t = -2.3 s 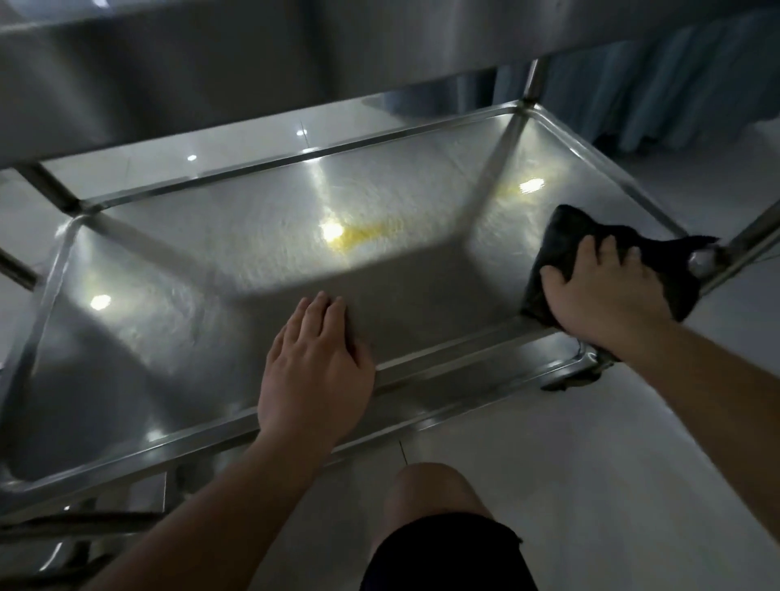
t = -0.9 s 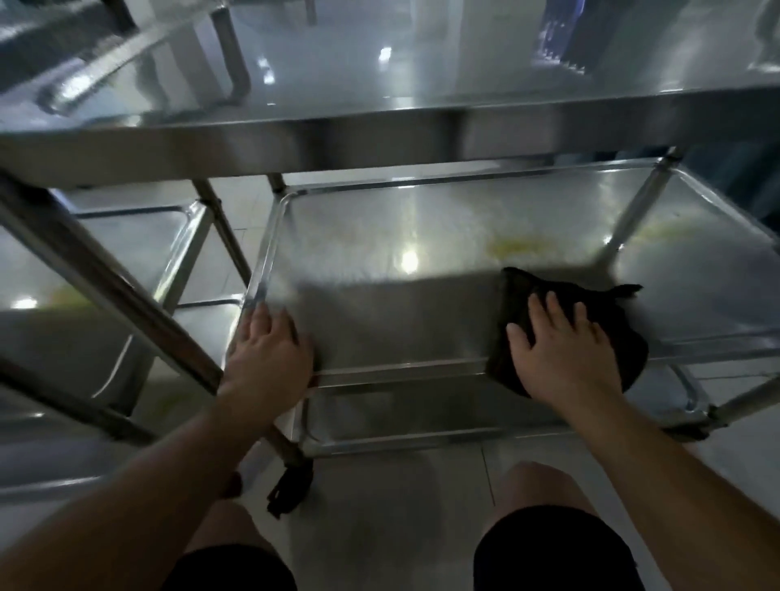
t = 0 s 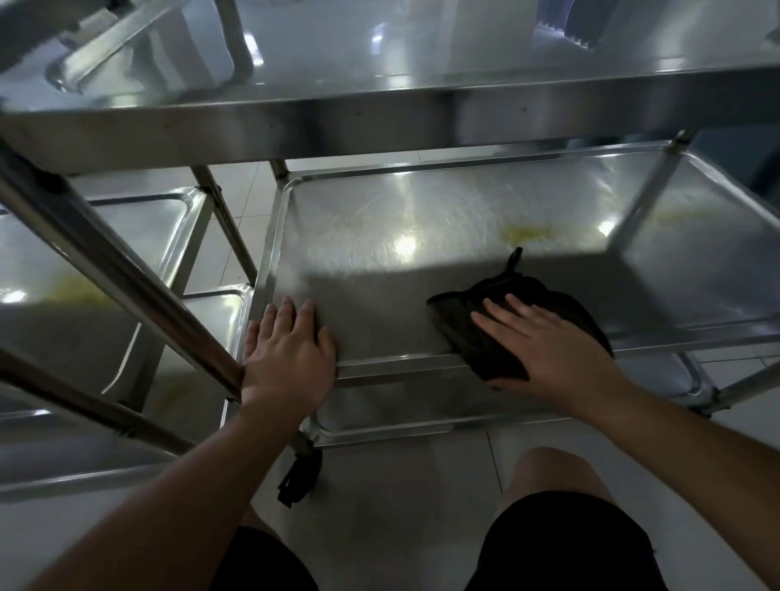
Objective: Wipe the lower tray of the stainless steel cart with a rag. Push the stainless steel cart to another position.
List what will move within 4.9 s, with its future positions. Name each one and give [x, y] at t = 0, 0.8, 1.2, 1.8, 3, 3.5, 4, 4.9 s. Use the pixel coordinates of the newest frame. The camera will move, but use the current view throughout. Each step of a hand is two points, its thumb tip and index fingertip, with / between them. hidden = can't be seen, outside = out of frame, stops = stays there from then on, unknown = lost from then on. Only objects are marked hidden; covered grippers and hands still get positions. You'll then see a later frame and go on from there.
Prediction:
black cleaning rag: [518, 324] [534, 351] outside hidden hidden hidden outside outside
left hand: [324, 325]/[307, 295] [357, 346]/[341, 320] [461, 562]/[404, 474] unknown
right hand: [485, 378]/[476, 307] [524, 378]/[487, 347] outside unknown

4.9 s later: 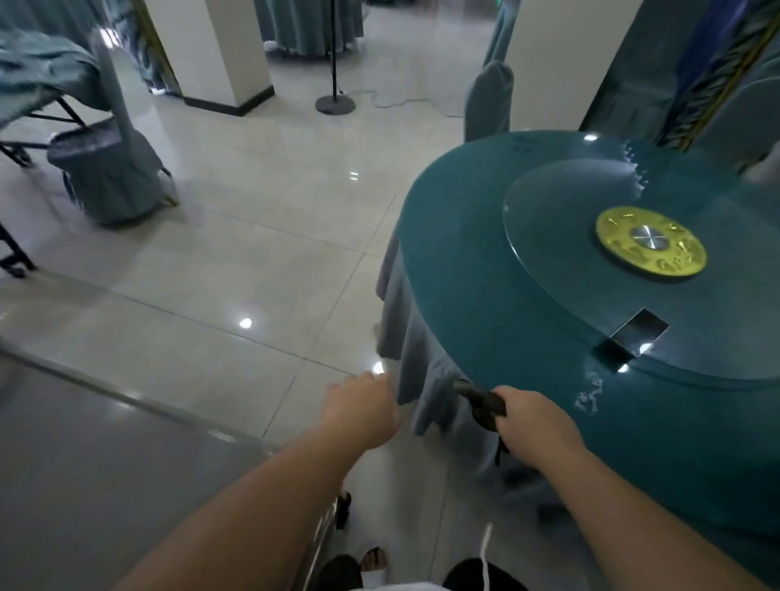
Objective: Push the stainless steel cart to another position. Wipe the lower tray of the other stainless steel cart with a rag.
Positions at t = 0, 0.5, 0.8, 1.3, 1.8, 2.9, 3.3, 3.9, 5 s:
black cleaning rag: [485, 406] [444, 280] [409, 242] [293, 208] [153, 238] [257, 341] [263, 400] [252, 477] [243, 504]
left hand: [395, 404]/[385, 382] [386, 293]/[371, 285] [363, 263]/[349, 261] [256, 226]/[245, 228] [145, 264]/[136, 276] [321, 343]/[327, 347] [327, 390]/[334, 410] [313, 489]/[319, 492] [319, 486]/[326, 478]
right hand: [502, 410]/[494, 415] [459, 278]/[453, 281] [423, 239]/[415, 244] [305, 206]/[297, 211] [163, 228]/[163, 235] [257, 341]/[258, 336] [262, 399]/[262, 409] [241, 485]/[250, 486] [263, 507]/[240, 534]

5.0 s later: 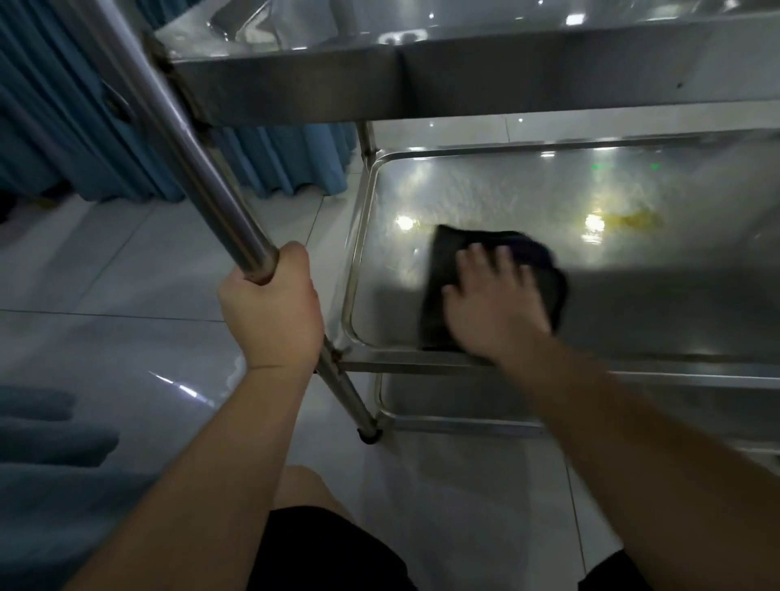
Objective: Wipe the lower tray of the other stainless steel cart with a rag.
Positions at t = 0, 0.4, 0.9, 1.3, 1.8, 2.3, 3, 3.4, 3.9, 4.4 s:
black cleaning rag: [490, 285] [484, 245] [414, 230] [494, 210] [382, 248] [422, 309] [544, 305] outside [660, 310] outside
left hand: [297, 254]/[288, 281] [300, 254]/[294, 281] [299, 258]/[283, 279] [300, 259]/[294, 283] [295, 259]/[293, 280] [292, 256]/[298, 275] [456, 388]/[450, 389] [576, 303]/[547, 282] [566, 296]/[532, 280] [613, 308]/[563, 275]
right hand: [448, 284]/[465, 249] [451, 246]/[457, 215] [379, 233]/[385, 203] [459, 212]/[467, 184] [338, 251]/[340, 221] [389, 324]/[383, 282] [506, 310]/[500, 267] [753, 295]/[743, 254] [623, 315]/[609, 269] outside

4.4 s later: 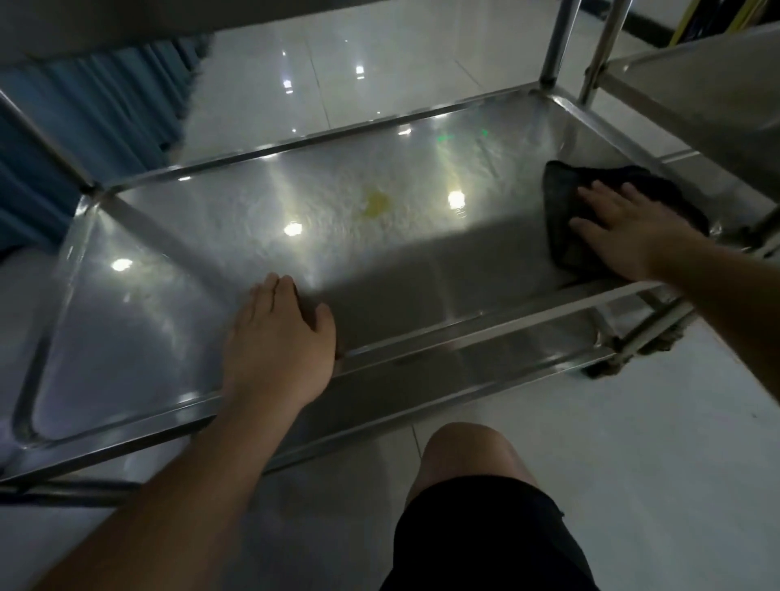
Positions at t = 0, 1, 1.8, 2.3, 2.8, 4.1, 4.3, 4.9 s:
black cleaning rag: [618, 218] [585, 212] [552, 160] [571, 178] [363, 203] [598, 220] [534, 240] [467, 261]
right hand: [570, 224]/[577, 196] [532, 202]/[553, 176] [505, 158]/[525, 138] [536, 185]/[535, 159] [334, 215]/[324, 186] [542, 209]/[574, 184] [479, 231]/[509, 201] [417, 259]/[438, 225]

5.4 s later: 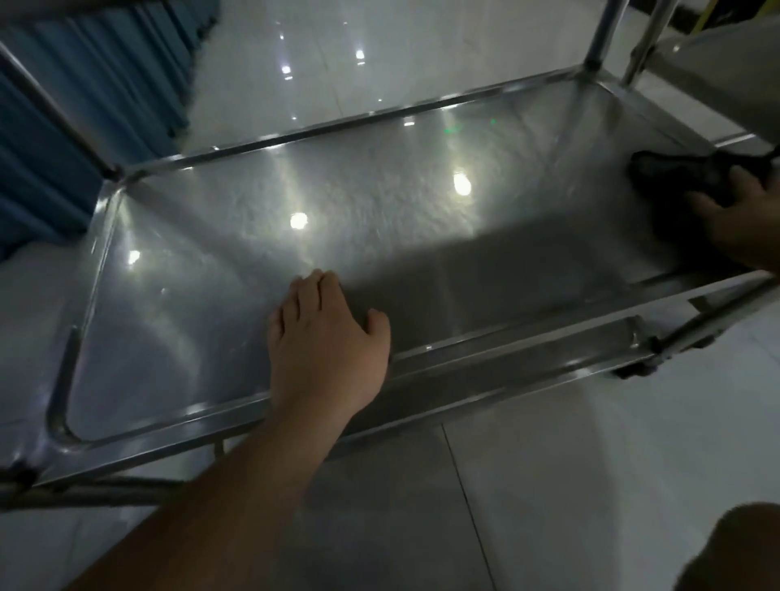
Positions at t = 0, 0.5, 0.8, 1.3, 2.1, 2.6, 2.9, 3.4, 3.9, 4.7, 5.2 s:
black cleaning rag: [707, 205] [541, 297] [473, 335] [406, 501] [343, 400] [279, 394] [240, 456] [389, 380] [229, 437] [296, 432] [385, 402]
left hand: [370, 308]/[329, 272] [372, 309]/[331, 280] [363, 308]/[330, 281] [335, 418]/[319, 363] [284, 502]/[278, 471] [219, 520]/[207, 540] [190, 474]/[172, 478] [177, 475]/[176, 485] [180, 472]/[177, 484] [175, 471]/[173, 483] [225, 508]/[206, 516]
right hand: [677, 198]/[732, 176] [506, 323]/[530, 269] [460, 369]/[448, 325] [434, 520]/[415, 486] [333, 385]/[329, 390] [266, 382]/[270, 366] [217, 472]/[200, 451] [366, 382]/[381, 352] [198, 475]/[183, 447] [283, 452]/[268, 422] [371, 421]/[355, 387]

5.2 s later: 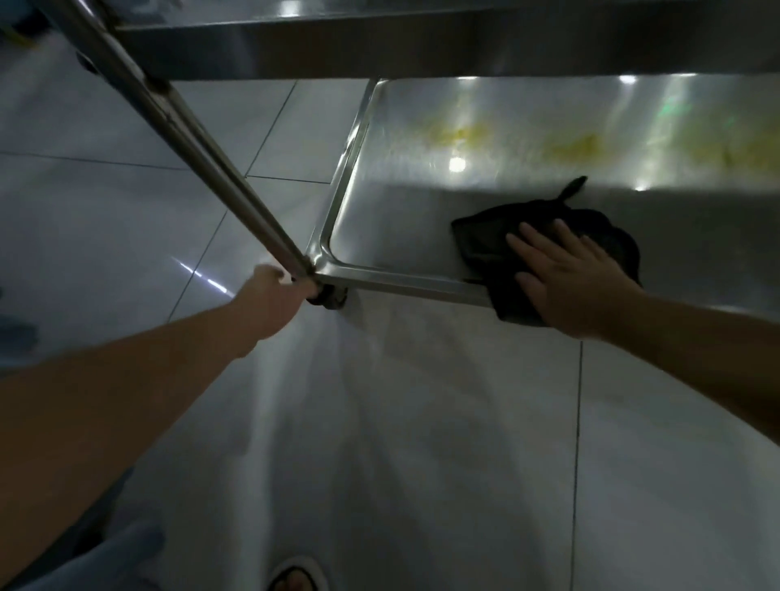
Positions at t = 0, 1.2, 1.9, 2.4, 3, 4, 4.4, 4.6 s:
black cleaning rag: [548, 256] [735, 279] outside outside outside [679, 246] [450, 196] [416, 222]
left hand: [318, 288]/[297, 290] [658, 279]/[634, 237] [645, 280]/[613, 234] [637, 280]/[608, 235] [645, 278]/[619, 226] [384, 258]/[363, 230] [381, 251]/[359, 221] [381, 245]/[353, 211]
right hand: [520, 268]/[511, 225] [701, 292]/[676, 246] outside outside [778, 254]/outside [631, 233]/[671, 210] [416, 200]/[430, 169] [393, 237]/[392, 205]

